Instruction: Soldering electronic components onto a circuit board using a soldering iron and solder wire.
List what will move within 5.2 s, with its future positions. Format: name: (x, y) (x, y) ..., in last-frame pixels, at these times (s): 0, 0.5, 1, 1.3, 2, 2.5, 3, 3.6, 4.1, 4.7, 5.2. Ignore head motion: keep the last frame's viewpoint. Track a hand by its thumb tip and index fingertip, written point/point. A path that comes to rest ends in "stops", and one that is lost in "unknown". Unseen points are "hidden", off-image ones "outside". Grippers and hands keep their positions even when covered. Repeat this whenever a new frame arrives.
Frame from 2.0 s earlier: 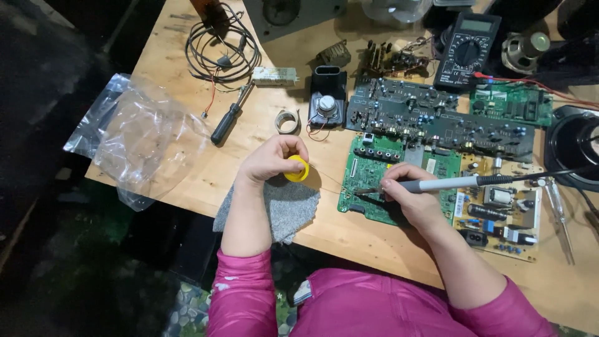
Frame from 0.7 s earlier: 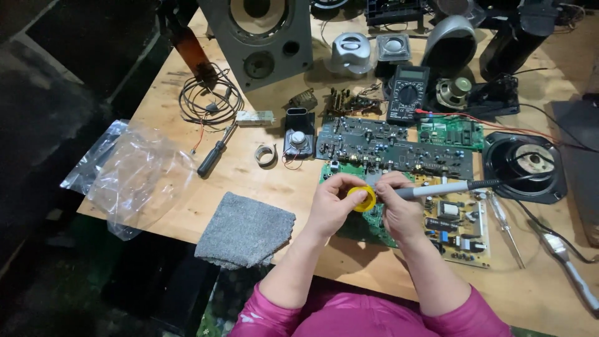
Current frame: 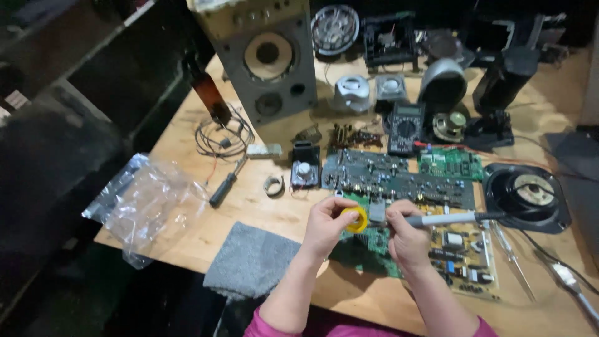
yellow solder wire spool: (354, 219) (344, 221) (341, 222) (320, 229) (278, 244) (278, 243) (279, 244) (282, 245) stops
gray soldering iron: (434, 220) (431, 219) (431, 220) (433, 220) (403, 224) (397, 230) stops
left hand: (357, 212)/(357, 201) (347, 214)/(347, 209) (343, 215)/(343, 209) (324, 222)/(322, 212) (285, 239)/(284, 231) (282, 238)/(282, 232) (284, 239)/(285, 232) (288, 241)/(288, 235) stops
right hand: (387, 208)/(390, 217) (389, 209)/(390, 217) (390, 210)/(390, 216) (387, 209)/(390, 218) (361, 220)/(364, 230) (354, 224)/(358, 231) (352, 225)/(355, 231) (354, 224)/(358, 233) stops

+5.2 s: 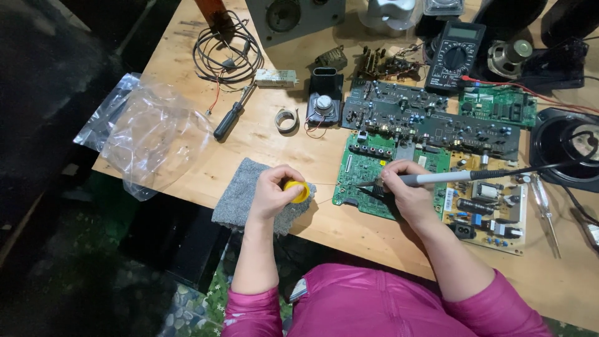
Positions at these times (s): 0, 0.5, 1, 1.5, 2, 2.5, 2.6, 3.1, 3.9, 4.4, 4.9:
right hand: (381, 169)/(385, 180) (382, 170)/(386, 179) (381, 170)/(384, 181) (380, 172)/(383, 182) (372, 176)/(376, 182) (370, 178)/(374, 184) (376, 175)/(380, 183) (375, 176)/(379, 184) (371, 179)/(375, 187) (374, 178)/(379, 186) (381, 174)/(383, 180)

